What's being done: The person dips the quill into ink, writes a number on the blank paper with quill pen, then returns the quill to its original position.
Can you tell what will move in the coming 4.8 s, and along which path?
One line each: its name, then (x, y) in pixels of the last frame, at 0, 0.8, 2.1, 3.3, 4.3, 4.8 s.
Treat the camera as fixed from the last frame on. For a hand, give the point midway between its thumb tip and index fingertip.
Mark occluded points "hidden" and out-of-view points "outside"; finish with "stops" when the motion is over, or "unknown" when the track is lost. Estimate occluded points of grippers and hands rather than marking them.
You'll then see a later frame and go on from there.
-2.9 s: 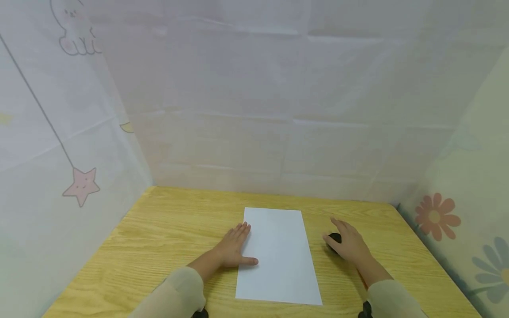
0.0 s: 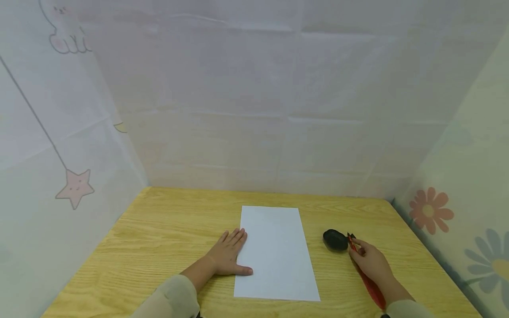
red feather quill pen: (363, 275) (362, 270) (355, 263) (338, 250) (335, 247) (343, 239)
right hand: (357, 246) (359, 242) (356, 233) (356, 228) (353, 233) (359, 232)

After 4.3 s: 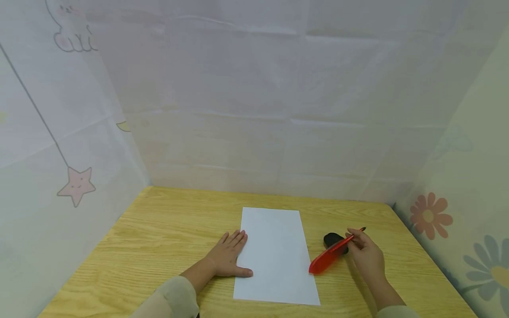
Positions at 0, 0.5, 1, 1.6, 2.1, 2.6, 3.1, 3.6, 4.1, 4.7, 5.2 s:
red feather quill pen: (336, 250) (344, 242) (363, 239) (377, 253) (377, 251) (377, 249) (376, 246) (373, 245) (371, 244) (372, 243) (364, 235)

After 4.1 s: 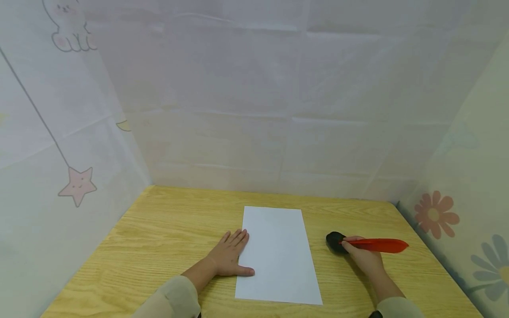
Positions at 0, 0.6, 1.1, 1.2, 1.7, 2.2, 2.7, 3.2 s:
red feather quill pen: (374, 244) (375, 243) (367, 235) (365, 233) (351, 224) (344, 221) (333, 217) (325, 216)
right hand: (348, 243) (347, 241) (341, 232) (339, 230) (328, 221) (321, 218) (313, 215) (307, 213)

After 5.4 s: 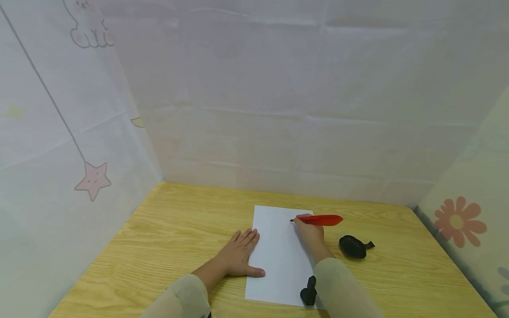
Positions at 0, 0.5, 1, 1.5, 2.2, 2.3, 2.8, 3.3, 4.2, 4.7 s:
red feather quill pen: hidden (317, 219) (318, 220) (318, 220) (314, 220) (314, 221) (313, 221) (311, 221) (309, 222) (307, 223)

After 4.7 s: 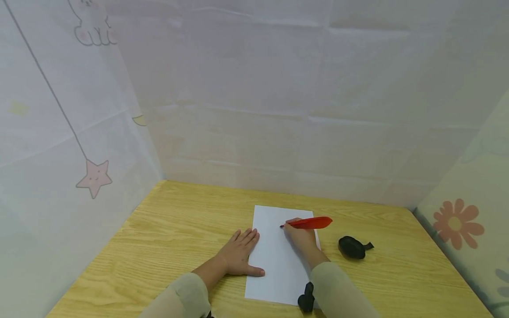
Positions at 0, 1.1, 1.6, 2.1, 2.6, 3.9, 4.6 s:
red feather quill pen: (307, 223) (305, 225) (303, 225) (303, 226) (303, 228) (304, 234) (306, 237)
right hand: (293, 225) (290, 229) (289, 229) (287, 232) (286, 234) (287, 241) (287, 244)

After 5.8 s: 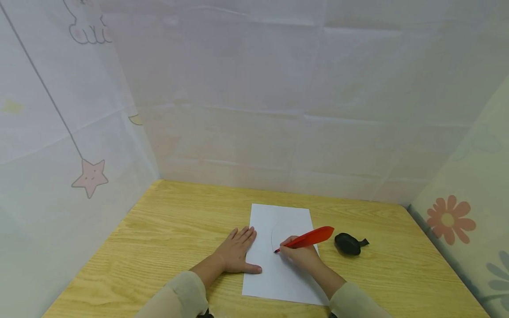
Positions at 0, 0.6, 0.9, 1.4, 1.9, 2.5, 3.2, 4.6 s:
red feather quill pen: (305, 239) (307, 243) (308, 245) (310, 247) (312, 248) (315, 250) (320, 252) (329, 251)
right hand: (286, 249) (288, 253) (289, 255) (290, 257) (291, 258) (294, 260) (298, 264) (307, 264)

